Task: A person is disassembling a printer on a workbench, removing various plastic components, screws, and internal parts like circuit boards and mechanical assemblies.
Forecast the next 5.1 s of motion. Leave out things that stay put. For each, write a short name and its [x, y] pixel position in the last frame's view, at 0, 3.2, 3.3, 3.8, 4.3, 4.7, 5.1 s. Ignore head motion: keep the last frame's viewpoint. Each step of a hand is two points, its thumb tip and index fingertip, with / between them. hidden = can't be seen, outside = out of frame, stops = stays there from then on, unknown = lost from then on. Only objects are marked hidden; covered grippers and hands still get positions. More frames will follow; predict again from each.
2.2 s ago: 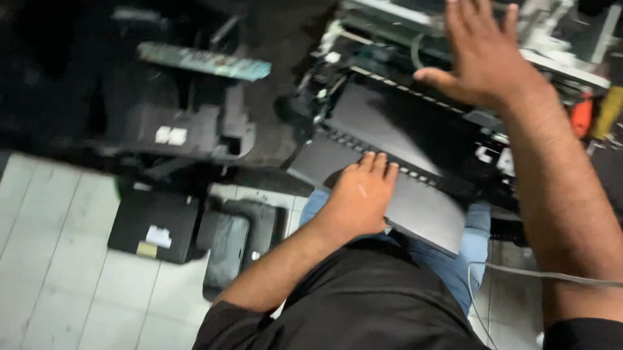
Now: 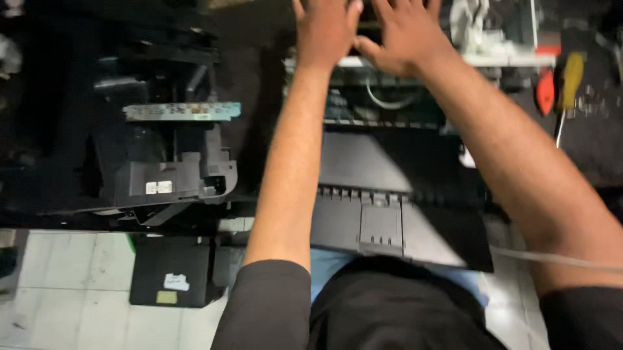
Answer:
left hand: [364, 16]/[356, 6] [365, 15]/[365, 3] [369, 14]/outside [391, 15]/outside [393, 22]/outside [399, 15]/outside [387, 18]/outside

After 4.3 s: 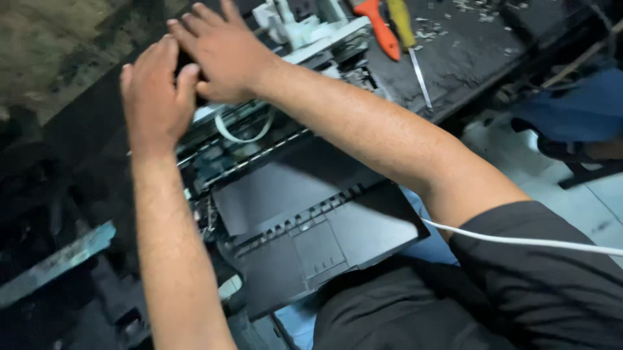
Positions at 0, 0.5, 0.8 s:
right hand: [191, 83]/[165, 23] [176, 73]/outside [288, 97]/[338, 55]

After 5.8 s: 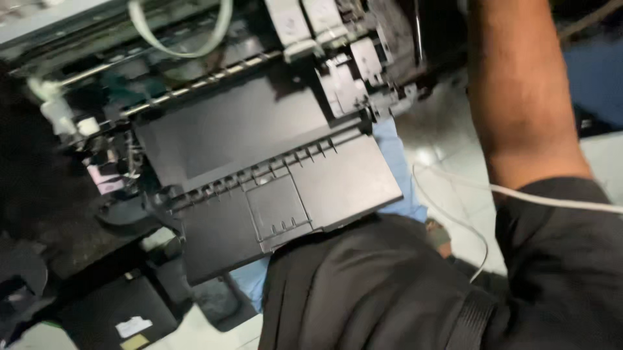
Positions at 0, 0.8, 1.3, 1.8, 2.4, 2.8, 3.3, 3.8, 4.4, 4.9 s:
color ink cartridge with blue label: hidden hidden hidden hidden hidden [307, 41] [266, 125] [257, 95] stops
black ink cartridge with grey label: hidden hidden hidden [328, 10] outside [338, 18] [292, 103] [283, 84] stops

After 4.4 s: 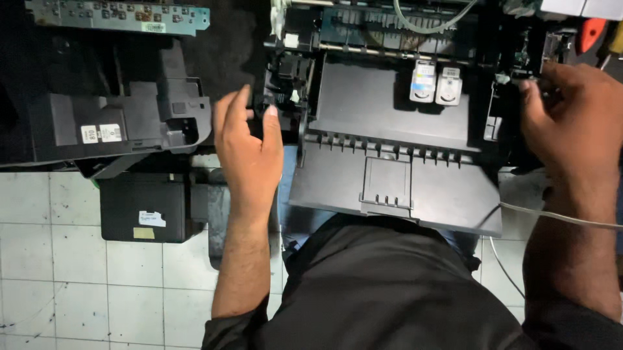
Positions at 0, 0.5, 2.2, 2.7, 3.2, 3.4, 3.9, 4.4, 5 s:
left hand: [272, 111]/[251, 88] [265, 114]/[256, 94] [344, 114]/[356, 82] unknown
right hand: [530, 86]/[542, 99] [518, 127]/[531, 111] [575, 88]/[616, 54] [564, 121]/[590, 109] [570, 98]/[621, 57] [534, 97]/[567, 52] [533, 154]/[561, 155] [526, 160]/[544, 150] [520, 155]/[528, 155]

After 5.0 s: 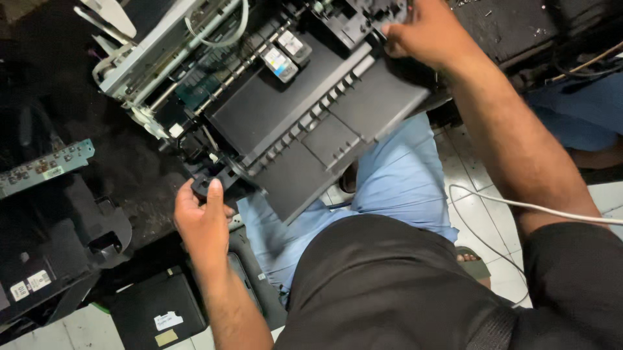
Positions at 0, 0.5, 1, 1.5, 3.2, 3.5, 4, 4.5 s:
open inkjet printer chassis: [253, 68] [249, 78] [221, 103] [235, 85] [246, 75] stops
left hand: [213, 183]/[203, 178] [209, 203]/[183, 191] [95, 122]/[66, 100] unknown
right hand: [385, 30]/[389, 24] [386, 25]/[390, 13] [367, 151]/[411, 91] [350, 119]/[371, 63] [273, 6]/outside [281, 52]/[249, 17] [281, 43]/[248, 9] [275, 46]/[237, 5]

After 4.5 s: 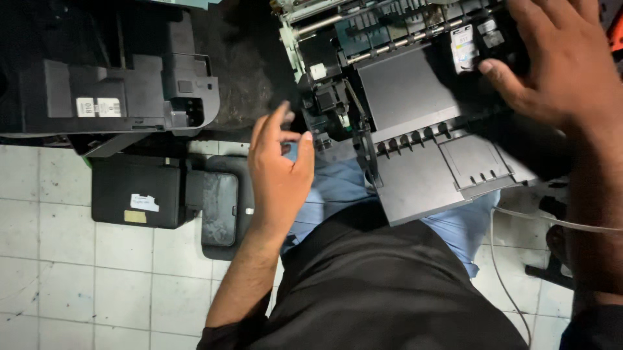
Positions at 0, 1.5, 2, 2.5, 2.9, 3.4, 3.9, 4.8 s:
open inkjet printer chassis: [423, 53] [423, 50] [425, 49] [418, 48] [416, 44] [420, 38] [425, 43] [420, 23]
left hand: [305, 135]/[289, 105] [309, 134]/[310, 152] [307, 134]/[311, 148] [304, 132]/[311, 154] [302, 131]/[307, 154] [294, 137]/[305, 166] [299, 145]/[303, 161] [376, 169]/[374, 198]
right hand: [486, 65]/outside [499, 61]/[503, 23] [492, 64]/[498, 20] [483, 75]/[506, 5] outside [587, 131]/[616, 105] [613, 151]/outside outside

